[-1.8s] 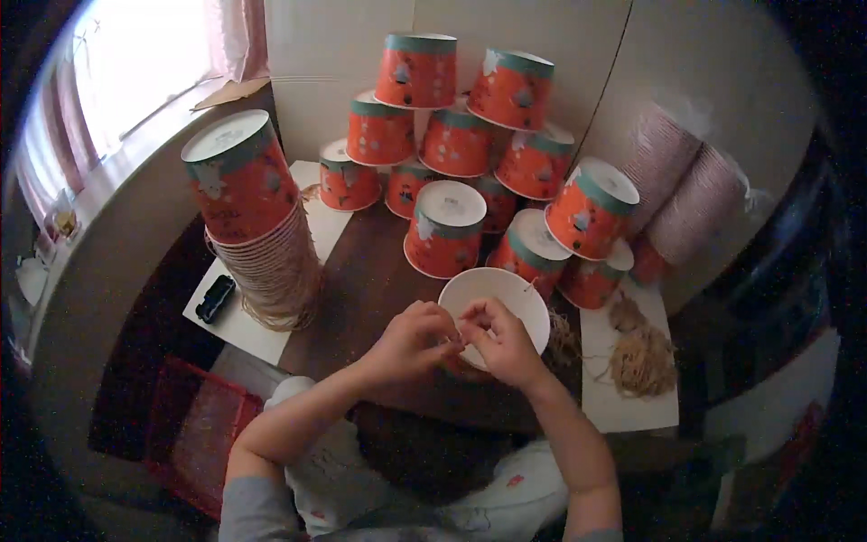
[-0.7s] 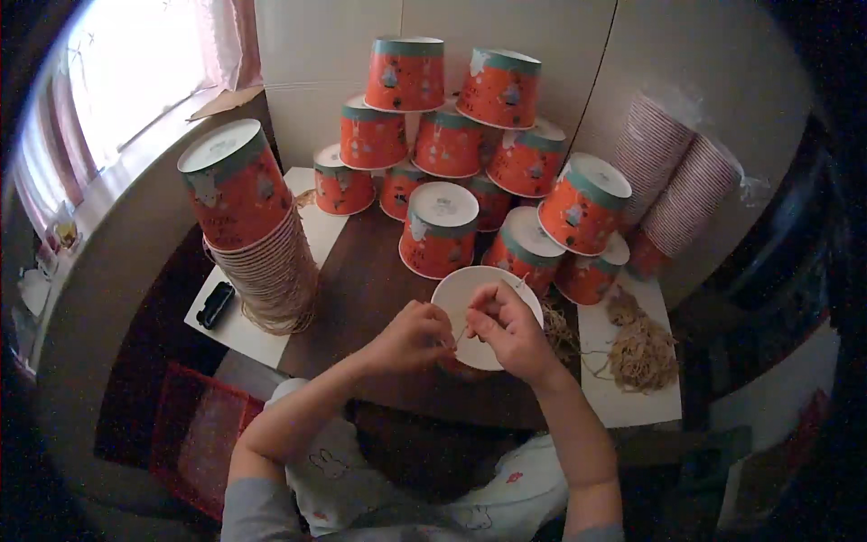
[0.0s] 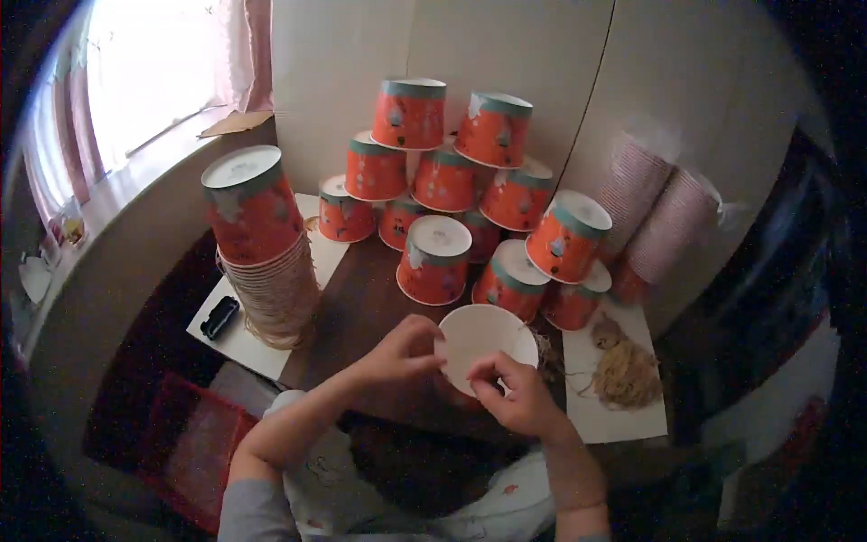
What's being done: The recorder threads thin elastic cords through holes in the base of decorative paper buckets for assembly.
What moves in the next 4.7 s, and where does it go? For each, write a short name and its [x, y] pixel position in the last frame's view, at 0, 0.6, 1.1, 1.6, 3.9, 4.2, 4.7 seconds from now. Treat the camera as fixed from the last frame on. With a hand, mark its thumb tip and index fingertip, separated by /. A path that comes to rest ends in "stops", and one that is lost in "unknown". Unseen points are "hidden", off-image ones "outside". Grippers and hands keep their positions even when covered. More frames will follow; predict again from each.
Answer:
orange paper bucket with teal band: [485, 352] [406, 237] [234, 138] [242, 201] stops
orange paper bucket with teal band: [435, 260] [435, 260] [435, 260] [435, 260] [471, 357] [476, 388] [487, 390]
thin tan cord: [461, 379] [352, 378] hidden hidden hidden hidden hidden
left hand: [444, 367]/[443, 359] [354, 284]/[344, 285] [189, 182]/[185, 183] [206, 226]/[190, 200] [410, 337]/[423, 345] [416, 336]/[417, 335] [439, 381]/[438, 361]
right hand: [472, 383]/[471, 373] [380, 432]/[368, 419] [265, 286]/[253, 265] [313, 376]/[297, 355] [529, 324]/[530, 317] [510, 341]/[511, 336] [475, 357]/[475, 344]

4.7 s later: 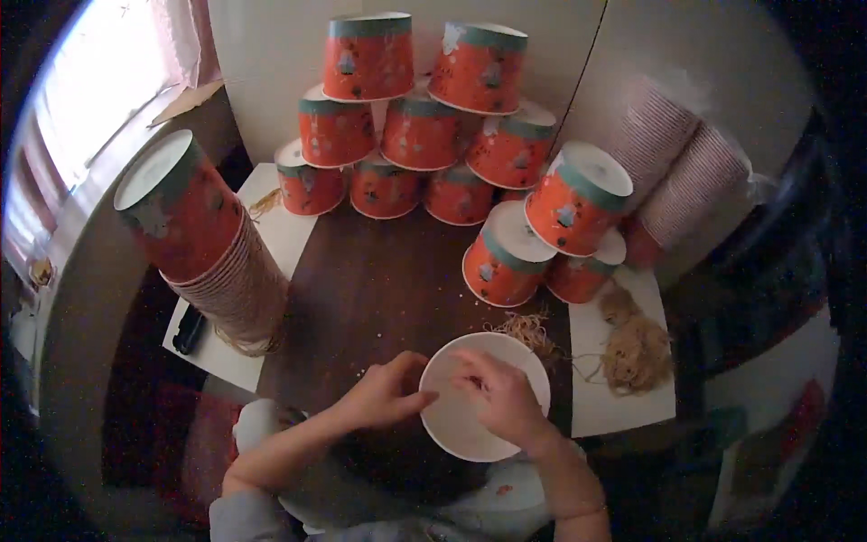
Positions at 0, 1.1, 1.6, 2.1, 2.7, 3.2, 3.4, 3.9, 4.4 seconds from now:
orange paper bucket with teal band: [484, 397] [483, 398] [484, 395] [483, 394] [484, 394] [462, 385] stops
thin tan cord: hidden hidden hidden [427, 376] [427, 375] [495, 353] [489, 355] [420, 363] [422, 352]
left hand: [428, 394]/[426, 366] [411, 401]/[428, 375] [416, 387]/[421, 375] [417, 383]/[417, 374] [418, 382]/[422, 375] [384, 370]/[384, 365] [369, 368]/[372, 369] [370, 341]/[374, 346] [408, 353]/[415, 338]
right hand: [467, 372]/[466, 356] [441, 391]/[444, 384] [433, 390]/[438, 384] [441, 383]/[442, 376] [439, 381]/[438, 373] [576, 311]/[587, 309] [613, 300]/[619, 304] [438, 402]/[437, 365] [435, 382]/[432, 343]

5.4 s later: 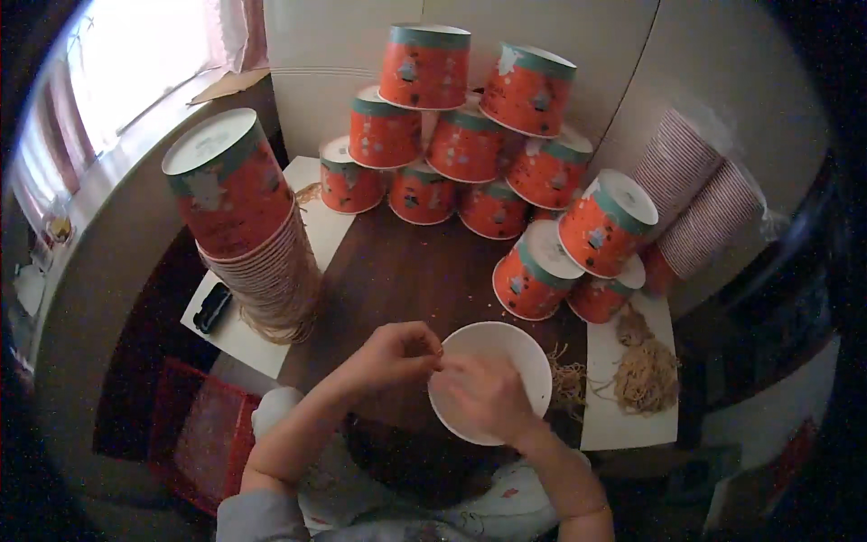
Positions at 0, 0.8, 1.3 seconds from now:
left hand: [439, 360]/[437, 354] [438, 355]/[420, 341] [417, 365]/[417, 357]
right hand: [441, 391]/[442, 368] [442, 367]/[444, 357] [445, 363]/[449, 355]

